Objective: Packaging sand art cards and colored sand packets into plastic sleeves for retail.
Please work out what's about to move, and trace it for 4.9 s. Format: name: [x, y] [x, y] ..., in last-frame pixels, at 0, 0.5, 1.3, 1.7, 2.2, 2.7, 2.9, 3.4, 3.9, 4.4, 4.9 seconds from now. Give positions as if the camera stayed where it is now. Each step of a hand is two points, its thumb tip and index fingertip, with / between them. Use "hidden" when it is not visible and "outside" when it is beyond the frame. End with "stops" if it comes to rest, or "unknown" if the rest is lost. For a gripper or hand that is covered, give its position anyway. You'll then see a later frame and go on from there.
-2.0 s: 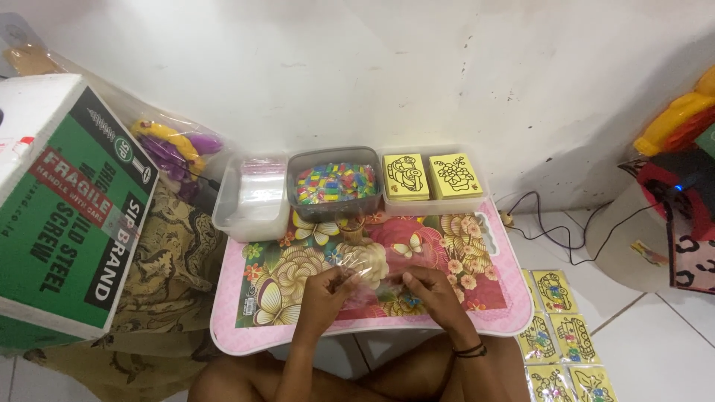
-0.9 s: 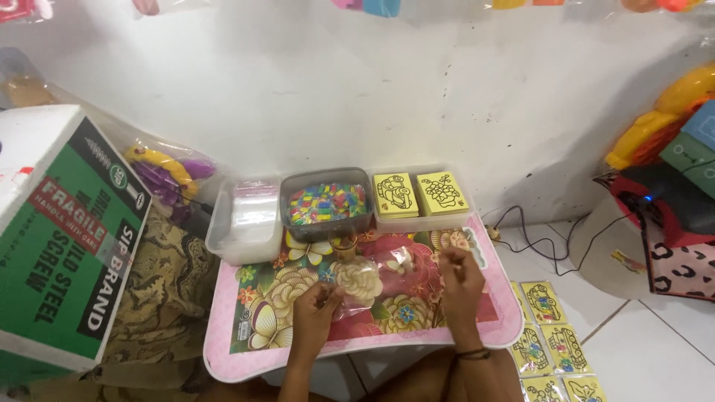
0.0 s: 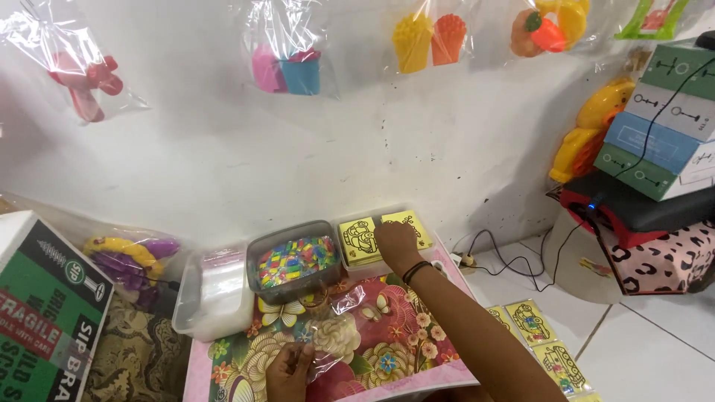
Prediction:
clear plastic sleeve: [335, 326] [335, 326] [333, 326] [331, 329] [334, 337] [344, 341] [351, 345] stops
yellow flower-design sand art card: [408, 226] [395, 229] [382, 307] [382, 313] [378, 324] [368, 333] [359, 342] [347, 347] [328, 352] [314, 353] [311, 359]
left hand: [309, 348]/[313, 353] [307, 350]/[312, 355] [305, 351]/[308, 349] [308, 351]/[311, 353] [316, 355]/[317, 352] [326, 362]/[327, 357] [328, 364]/[333, 362] [327, 363]/[333, 359] [332, 371]/[329, 356] [328, 367]/[326, 357] [319, 357]/[324, 361]
right hand: [384, 236]/[388, 241] [410, 233]/[403, 231] [403, 309]/[414, 298] [413, 306]/[427, 286] [409, 311]/[420, 289] [402, 312]/[404, 294] [392, 318]/[392, 294] [384, 333]/[390, 311] [383, 330]/[380, 319] [381, 334]/[374, 322] [380, 336]/[371, 331]

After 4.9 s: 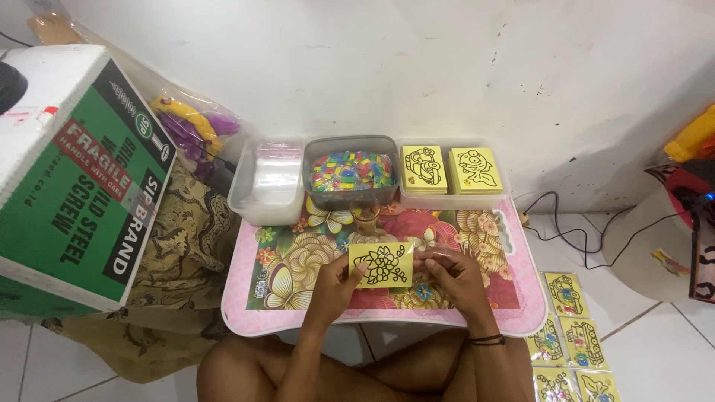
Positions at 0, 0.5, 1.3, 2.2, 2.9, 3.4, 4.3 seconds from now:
clear plastic sleeve: [395, 264] [397, 263] [393, 261] [382, 257] [386, 250] [379, 259] [385, 252]
yellow flower-design sand art card: [381, 265] [380, 263] [374, 264] [370, 258] [365, 259] [368, 259] [365, 253]
strip of colored sand packets: hidden hidden hidden hidden hidden [338, 175] [432, 249]
left hand: [363, 265]/[366, 270] [364, 263]/[361, 249] [356, 261]/[355, 247] [350, 255]/[348, 238] [353, 253]/[346, 237] [349, 257]/[348, 241] [347, 254]/[346, 242]
right hand: [428, 263]/[419, 256] [434, 253]/[424, 251] [458, 231]/[464, 217] [324, 184]/[311, 164] [299, 171]/[302, 156] [351, 177]/[343, 167] [445, 249]/[445, 245]

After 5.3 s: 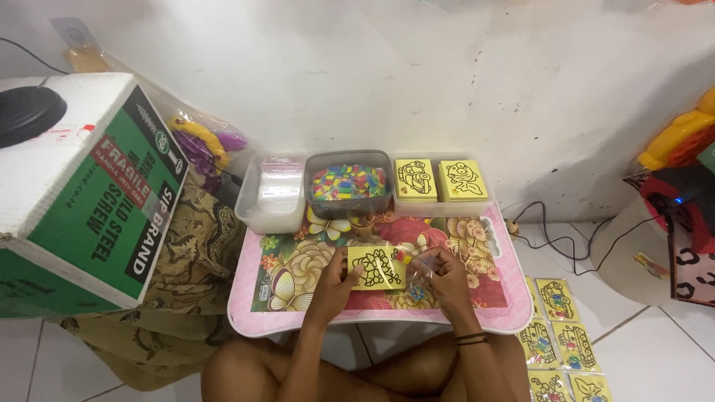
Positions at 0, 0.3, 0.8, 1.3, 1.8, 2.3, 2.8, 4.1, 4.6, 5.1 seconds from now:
clear plastic sleeve: [389, 267] [388, 270] [387, 276] [384, 278] [382, 280] [386, 284] [388, 283] [388, 281] [374, 261] [335, 244]
yellow flower-design sand art card: [377, 268] [377, 270] [377, 276] [374, 278] [371, 281] [376, 284] [377, 283] [378, 283] [364, 264] [331, 251]
strip of colored sand packets: [406, 258] [408, 260] [405, 262] [391, 265] [380, 267] [378, 269] [375, 268] [368, 265] [347, 252] [315, 247]
left hand: [359, 265]/[360, 254] [360, 268]/[361, 259] [364, 279]/[362, 258] [367, 278]/[364, 264] [366, 273]/[361, 271] [367, 276]/[366, 277] [367, 277]/[368, 275] [364, 271]/[353, 285] [340, 253]/[346, 247] [311, 252]/[311, 243]
right hand: [413, 262]/[417, 258] [407, 264]/[421, 262] [402, 269]/[409, 253] [388, 269]/[398, 264] [392, 273]/[388, 265] [393, 275]/[388, 265] [387, 273]/[390, 272] [386, 268]/[390, 267] [422, 241]/[417, 247] [374, 235]/[365, 223]

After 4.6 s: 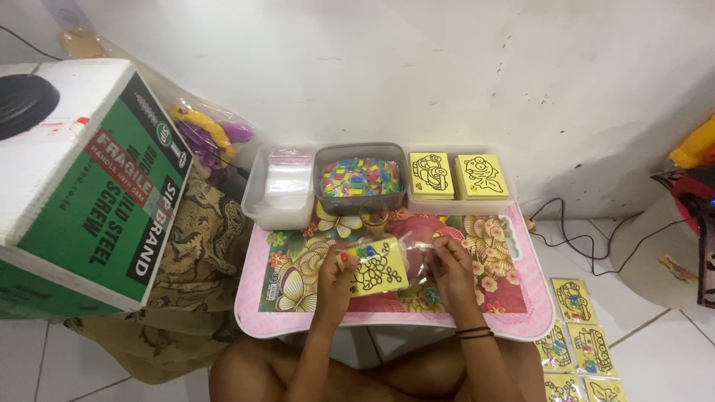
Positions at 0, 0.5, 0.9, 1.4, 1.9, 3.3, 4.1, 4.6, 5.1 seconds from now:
clear plastic sleeve: [388, 264] [346, 244] [348, 244] [350, 244] [355, 245] [372, 258] [377, 267] stops
yellow flower-design sand art card: [377, 267] [342, 250] [342, 250] [346, 252] [349, 252] [362, 263] stops
strip of colored sand packets: [359, 254] [325, 246] [325, 247] [328, 247] [330, 247] [345, 252] stops
left hand: [352, 255]/[358, 248] [321, 252]/[321, 242] [322, 251]/[319, 241] [324, 251]/[322, 241] [325, 251]/[325, 242] [337, 254]/[341, 252] [358, 266]/[350, 247] [366, 269]/[350, 249] [364, 266]/[347, 246]
right hand: [439, 244]/[433, 249] [388, 236]/[379, 222] [389, 229]/[379, 221] [398, 231]/[384, 223] [425, 238]/[423, 236] [431, 245]/[430, 240] [378, 276]/[377, 247] [380, 279]/[375, 246] [395, 264]/[399, 257]

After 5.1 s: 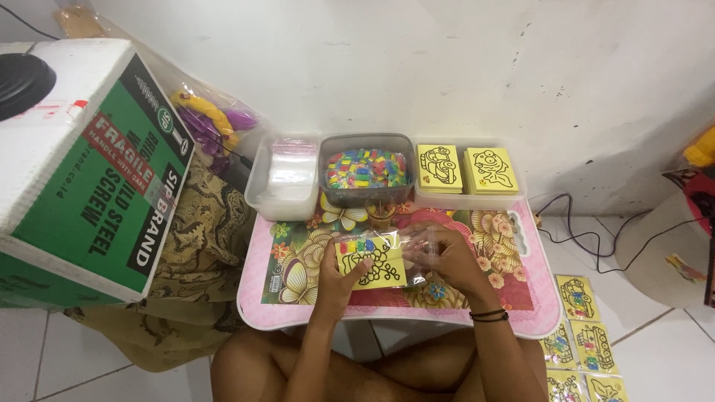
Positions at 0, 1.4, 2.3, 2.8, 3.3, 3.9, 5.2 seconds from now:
clear plastic sleeve: [383, 258] [379, 260] [387, 238] [375, 255] [380, 258] [384, 262] [396, 276]
yellow flower-design sand art card: [372, 260] [369, 261] [386, 247] [376, 264] [380, 268] [384, 272] [396, 277]
strip of colored sand packets: [356, 246] [354, 247] [372, 249] [363, 269] [367, 272] [369, 284] [380, 288]
left hand: [372, 260]/[354, 240] [368, 259]/[350, 243] [377, 260]/[364, 243] [389, 265]/[367, 239] [391, 267]/[374, 240] [359, 253]/[366, 246] [368, 251]/[371, 245]
right hand: [404, 258]/[408, 251] [387, 265]/[379, 266] [404, 257]/[437, 213] [397, 276]/[411, 226] [405, 266]/[415, 226] [403, 265]/[415, 228] [411, 255]/[413, 248]

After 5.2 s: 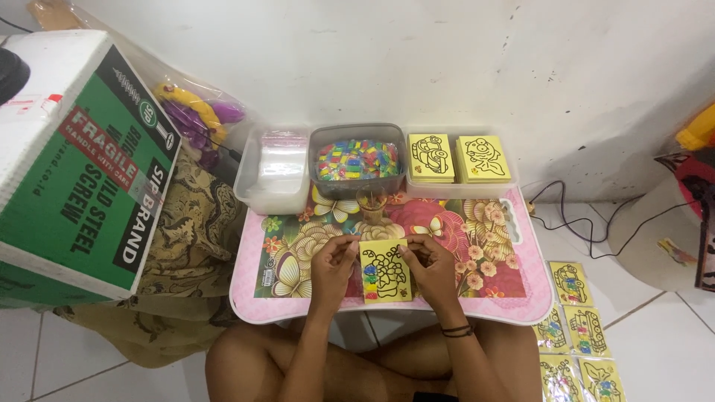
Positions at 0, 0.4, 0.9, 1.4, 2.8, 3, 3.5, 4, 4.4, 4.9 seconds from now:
clear plastic sleeve: [385, 269] [385, 271] [388, 267] [387, 268] [389, 265] [388, 262] [422, 253] [608, 276] [641, 345] outside
yellow flower-design sand art card: [385, 270] [385, 272] [389, 267] [387, 269] [389, 266] [389, 262] [423, 253] [611, 277] [643, 346] outside
strip of colored sand packets: [370, 281] [369, 283] [373, 280] [372, 281] [373, 277] [373, 274] [406, 263] [583, 281] [624, 353] outside
left hand: [357, 245]/[360, 239] [355, 247]/[360, 243] [367, 253]/[364, 239] [364, 252]/[366, 240] [363, 248]/[370, 250] [364, 248]/[367, 245] [365, 254]/[370, 254] [358, 258]/[360, 252] [356, 255]/[356, 255] [356, 255]/[355, 255]
right hand: [400, 248]/[402, 241] [402, 242]/[402, 237] [411, 242]/[406, 242] [406, 244]/[404, 243] [402, 247]/[404, 247] [400, 246]/[402, 247] [435, 239]/[439, 240] [641, 274]/[644, 273] [671, 337]/[675, 345] outside

